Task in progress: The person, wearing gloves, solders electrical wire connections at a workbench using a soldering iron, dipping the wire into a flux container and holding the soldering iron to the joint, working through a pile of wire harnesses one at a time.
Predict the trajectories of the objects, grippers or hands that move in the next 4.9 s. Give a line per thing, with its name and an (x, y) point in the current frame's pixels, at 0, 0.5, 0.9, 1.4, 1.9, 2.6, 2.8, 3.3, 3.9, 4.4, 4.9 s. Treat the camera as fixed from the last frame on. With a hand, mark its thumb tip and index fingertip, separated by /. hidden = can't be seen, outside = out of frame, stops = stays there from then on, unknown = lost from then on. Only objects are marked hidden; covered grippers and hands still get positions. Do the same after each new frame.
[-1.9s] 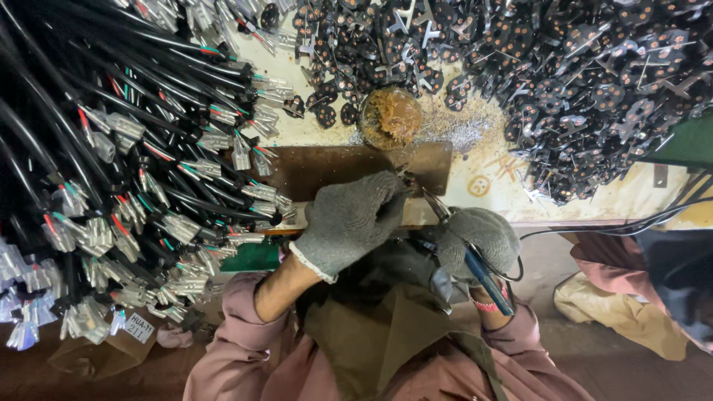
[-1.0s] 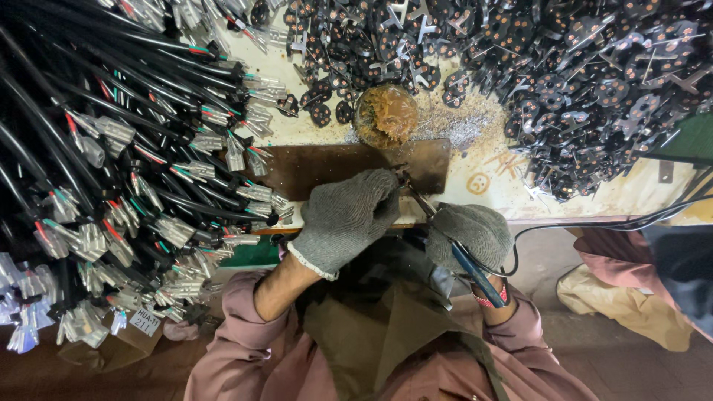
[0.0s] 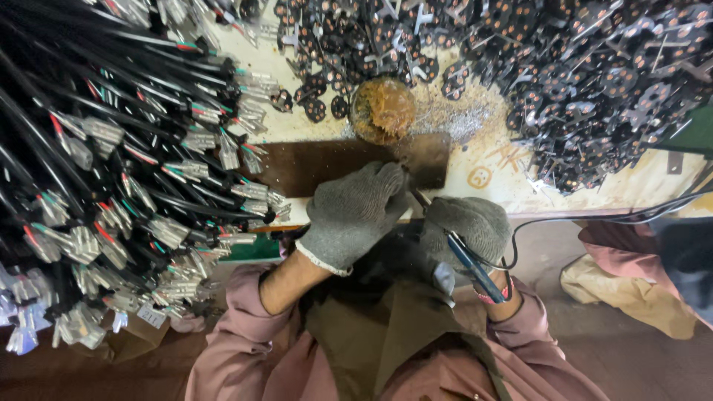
blue-handled soldering iron: (452, 238) (451, 235) (448, 240) (447, 242) (448, 239) (462, 229) (550, 250) (445, 209) (465, 232) (470, 224) (466, 236)
wire harness with round black connector: (402, 173) (402, 168) (402, 170) (402, 172) (403, 169) (406, 170) (383, 171) (395, 169) (403, 166) (400, 192) (394, 193)
left hand: (401, 194)/(395, 184) (401, 189)/(396, 171) (400, 196)/(394, 182) (406, 196)/(402, 168) (405, 196)/(397, 183) (405, 186)/(398, 172) (382, 183)/(376, 181) (395, 189)/(388, 176) (407, 179)/(390, 178) (387, 215)/(392, 206) (384, 217)/(386, 211)
right hand: (427, 238)/(436, 212) (426, 229)/(433, 208) (427, 238)/(434, 213) (420, 237)/(431, 221) (422, 233)/(434, 212) (435, 210)/(441, 209) (518, 217)/(521, 213) (422, 179)/(440, 171) (415, 207)/(426, 201) (416, 211)/(417, 200) (437, 206)/(443, 193)

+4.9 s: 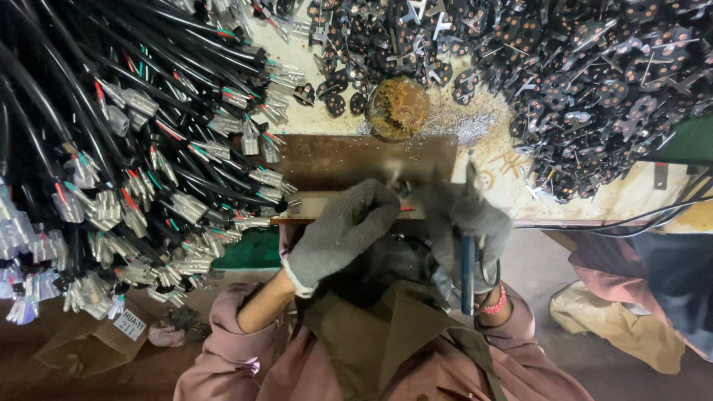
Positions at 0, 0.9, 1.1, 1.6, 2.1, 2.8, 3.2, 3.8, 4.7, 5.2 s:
blue-handled soldering iron: (468, 238) (494, 238) (486, 219) (446, 221) (449, 220) (449, 216) (456, 243) (452, 244) stops
wire harness with round black connector: (401, 195) (364, 147) (365, 88) (398, 190) (406, 179) stops
left hand: (390, 216)/(392, 211) (373, 171)/(366, 164) (366, 103)/(363, 96) (396, 213)/(393, 207) (401, 188)/(399, 177) (397, 188)/(395, 175) (398, 186)/(396, 176) (403, 194)/(400, 186) (403, 196)/(399, 180) (408, 205)/(399, 186)
right hand: (441, 209)/(447, 196) (453, 182)/(457, 194) (452, 182)/(472, 185) (421, 206)/(427, 188) (423, 190)/(423, 172) (410, 204)/(429, 177) (432, 228)/(451, 209) (429, 235)/(444, 216) (427, 240)/(437, 219) (421, 243)/(432, 222)

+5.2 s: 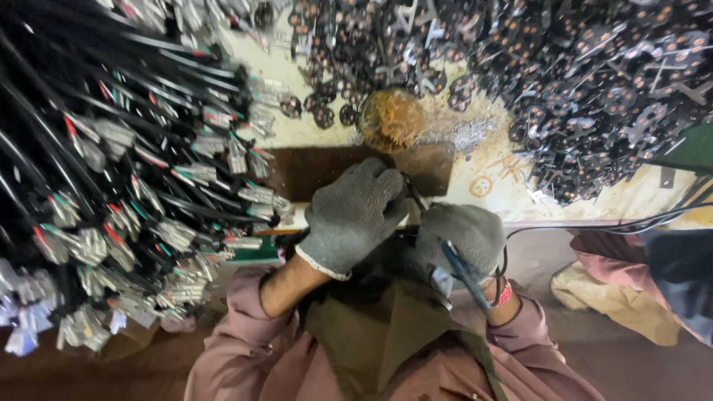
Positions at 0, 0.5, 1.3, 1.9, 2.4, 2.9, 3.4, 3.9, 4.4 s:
blue-handled soldering iron: (446, 245) (452, 240) (468, 237) (484, 155) (516, 223) (468, 207) (532, 230) (490, 223) (507, 202)
wire harness with round black connector: (403, 180) (404, 182) (404, 180) (378, 173) (380, 173) (379, 176) (378, 174) (413, 180) (515, 186)
left hand: (405, 208)/(395, 190) (399, 205)/(394, 189) (399, 194)/(395, 183) (375, 186)/(368, 182) (373, 187)/(369, 183) (373, 187)/(368, 183) (371, 188)/(368, 183) (408, 202)/(406, 186) (402, 257)/(404, 227)
right hand: (420, 244)/(430, 224) (422, 236)/(435, 217) (439, 223)/(440, 221) (464, 126)/(473, 116) (462, 185)/(494, 176) (429, 182)/(439, 168) (498, 204)/(513, 189) (459, 192)/(466, 194) (466, 179)/(469, 164)

